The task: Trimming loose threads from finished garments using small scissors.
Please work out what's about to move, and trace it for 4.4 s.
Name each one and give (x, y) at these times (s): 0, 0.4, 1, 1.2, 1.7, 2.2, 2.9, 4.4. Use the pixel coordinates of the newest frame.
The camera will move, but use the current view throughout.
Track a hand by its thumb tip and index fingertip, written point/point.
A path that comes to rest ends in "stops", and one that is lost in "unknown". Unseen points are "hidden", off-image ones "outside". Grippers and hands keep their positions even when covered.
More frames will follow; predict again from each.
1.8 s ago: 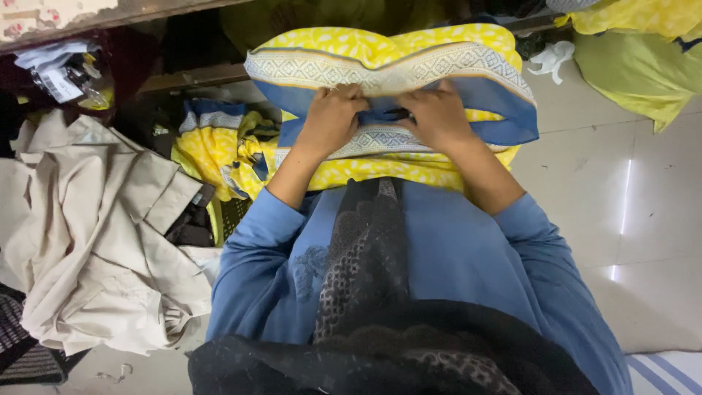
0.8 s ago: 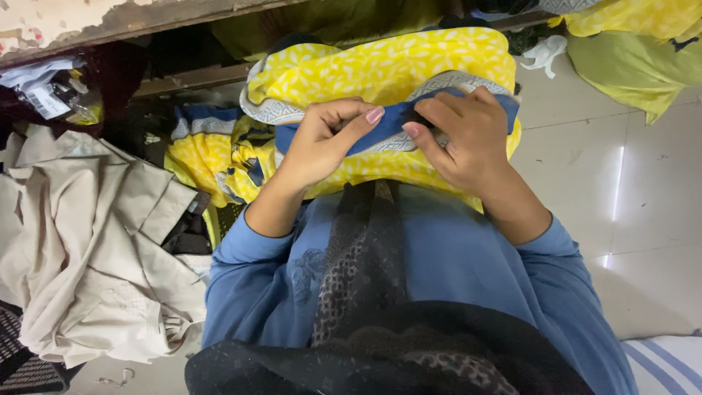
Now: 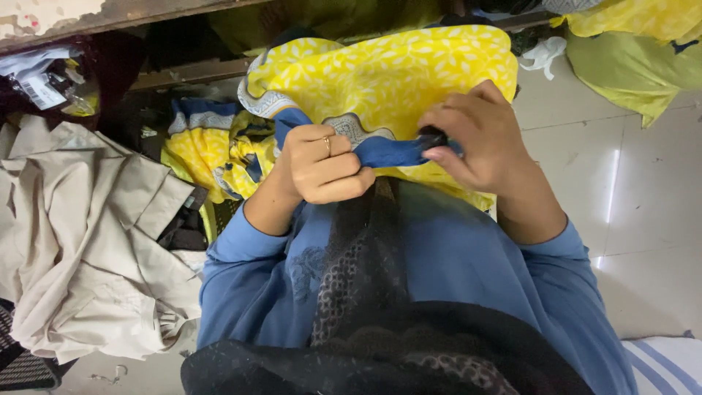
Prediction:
yellow leaf-print garment with blue border: (384, 104) (381, 104) (378, 104) (382, 107) (372, 100) (369, 102) (362, 100) (357, 99)
small green-handled thread snips: (431, 138) (407, 147) (415, 153) (516, 103) (411, 120) (431, 107) (390, 127) (409, 123)
left hand: (371, 162)/(360, 177) (361, 145)/(350, 173) (378, 145)/(355, 159) (351, 148)/(328, 141) (359, 134)/(360, 130) (359, 137)/(359, 136) (362, 140)/(357, 140) (350, 141)/(351, 159)
right hand: (426, 156)/(417, 117) (407, 152)/(412, 131) (402, 150)/(394, 136) (486, 103)/(475, 104) (369, 117)/(369, 104) (398, 108)/(394, 108) (376, 130)/(383, 119) (373, 133)/(371, 126)

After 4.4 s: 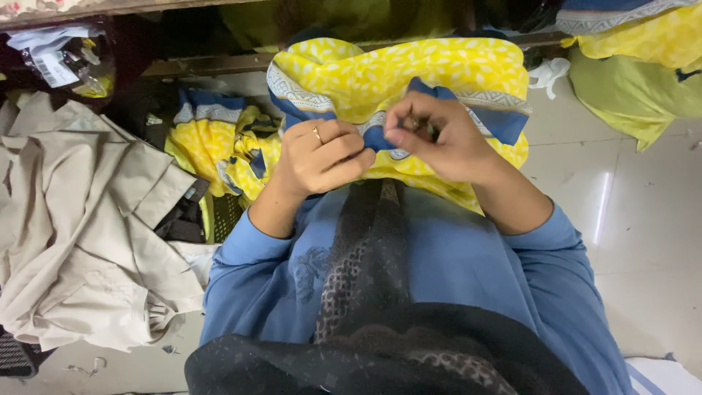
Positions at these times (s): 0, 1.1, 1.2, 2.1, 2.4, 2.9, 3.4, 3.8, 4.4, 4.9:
yellow leaf-print garment with blue border: (378, 101) (402, 143) (419, 137) (371, 119) (396, 114) (391, 90) (405, 96) (395, 100) (383, 85) (409, 82)
small green-handled thread snips: (426, 128) (630, 185) (610, 174) (480, 98) (413, 186) (642, 122) (505, 138) (480, 145) (542, 117) (548, 110)
left hand: (371, 141)/(368, 159) (255, 210)/(265, 173) (247, 128)/(260, 121) (240, 119)/(230, 82) (400, 110)/(397, 120) (232, 112)/(247, 117) (331, 118)/(325, 101) (258, 103)/(255, 101) (442, 128)/(447, 111) (435, 121)/(450, 125)
right hand: (389, 135)/(387, 129) (608, 188)/(595, 167) (700, 168)/(657, 134) (467, 104)/(474, 77) (400, 185)/(384, 168) (600, 96)/(605, 91) (488, 142)/(486, 124) (477, 150)/(476, 135) (516, 117)/(511, 110) (504, 95)/(508, 73)

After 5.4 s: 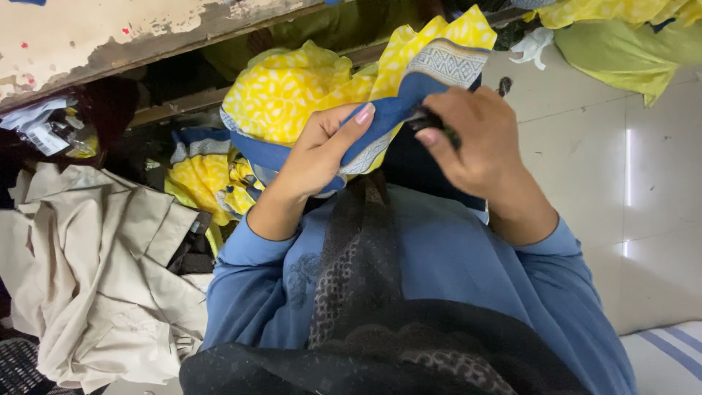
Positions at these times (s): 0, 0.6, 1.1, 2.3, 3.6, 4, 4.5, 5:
yellow leaf-print garment with blue border: (346, 93) (347, 95) (345, 95) (343, 105) (324, 104) (327, 102) (325, 99) (325, 110)
small green-handled thread snips: (431, 123) (420, 119) (450, 114) (412, 148) (452, 113) (420, 131) (425, 120) (421, 178)
left hand: (367, 114)/(372, 135) (362, 127)/(384, 135) (381, 133)/(378, 147) (363, 160)/(352, 190) (335, 137)/(332, 155) (337, 140)/(344, 156) (356, 155)/(336, 163) (350, 171)/(336, 192)
right hand: (427, 128)/(426, 110) (417, 128)/(421, 112) (420, 129)/(414, 100) (413, 149)/(407, 146) (419, 121)/(402, 110) (394, 136)/(391, 117) (400, 131)/(388, 101) (374, 171)/(371, 164)

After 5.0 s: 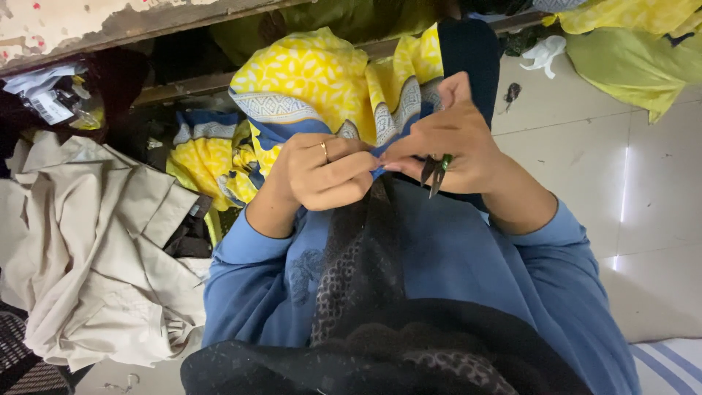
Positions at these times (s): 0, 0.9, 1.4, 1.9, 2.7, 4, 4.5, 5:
yellow leaf-print garment with blue border: (346, 97) (344, 98) (368, 154) (386, 195) (357, 128) (356, 92) (388, 115) (387, 101)
small green-handled thread snips: (437, 173) (434, 129) hidden hidden (375, 48) hidden (599, 88) hidden
left hand: (367, 161)/(350, 181) (365, 157)/(363, 153) unknown
right hand: (389, 163)/(387, 156) (408, 151)/(397, 132) unknown

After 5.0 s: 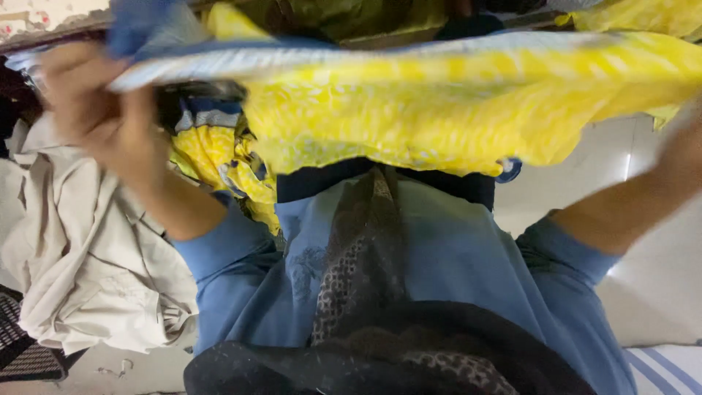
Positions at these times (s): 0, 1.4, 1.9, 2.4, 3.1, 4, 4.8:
yellow leaf-print garment with blue border: (395, 104) (432, 153) (448, 143) (405, 91) (381, 117) (385, 112) (390, 123)
small green-handled thread snips: hidden (700, 179) hidden hidden (453, 110) (458, 77) (443, 86)
left hand: (137, 59)/(124, 69) (458, 175)/(468, 149) (366, 169)/(361, 140) (230, 166)/(245, 145) (297, 128)/(303, 126) (347, 95)/(352, 87) (389, 97)/(390, 83)
right hand: (614, 104)/(627, 97) (648, 177)/(637, 143) unknown

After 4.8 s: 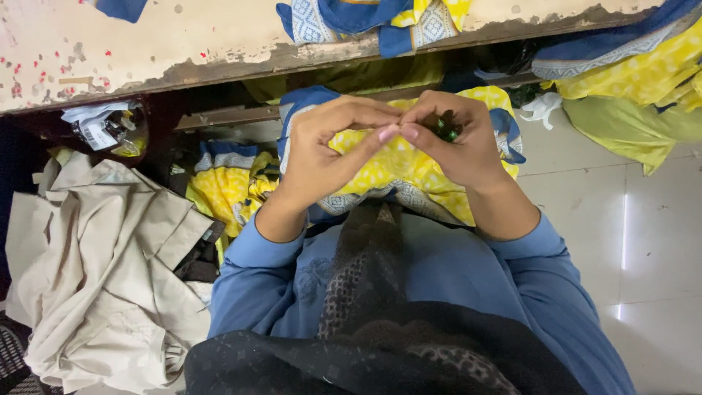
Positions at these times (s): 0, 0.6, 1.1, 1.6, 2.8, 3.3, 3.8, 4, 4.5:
yellow leaf-print garment with blue border: (397, 159) (398, 159) (399, 167) (387, 157) (344, 158) (390, 159) (394, 163) (391, 165) (383, 157)
small green-handled thread snips: (444, 127) (418, 143) (420, 148) (429, 144) (375, 154) (437, 130) (409, 143) stops
left hand: (398, 136)/(400, 124) (376, 128)/(388, 127) (384, 132)/(396, 134) (363, 154)/(350, 100) (215, 131)/(189, 142) (372, 177)/(374, 156) (374, 183)/(389, 129) (372, 187)/(388, 134) (361, 176)/(361, 112)
right hand: (399, 123)/(401, 129) (413, 139)/(387, 141) (400, 139)/(393, 160) (390, 154)/(388, 151) (349, 152)/(341, 152) (400, 122)/(399, 131) (401, 147)/(376, 135) (391, 148)/(390, 150) (391, 169)/(385, 147)

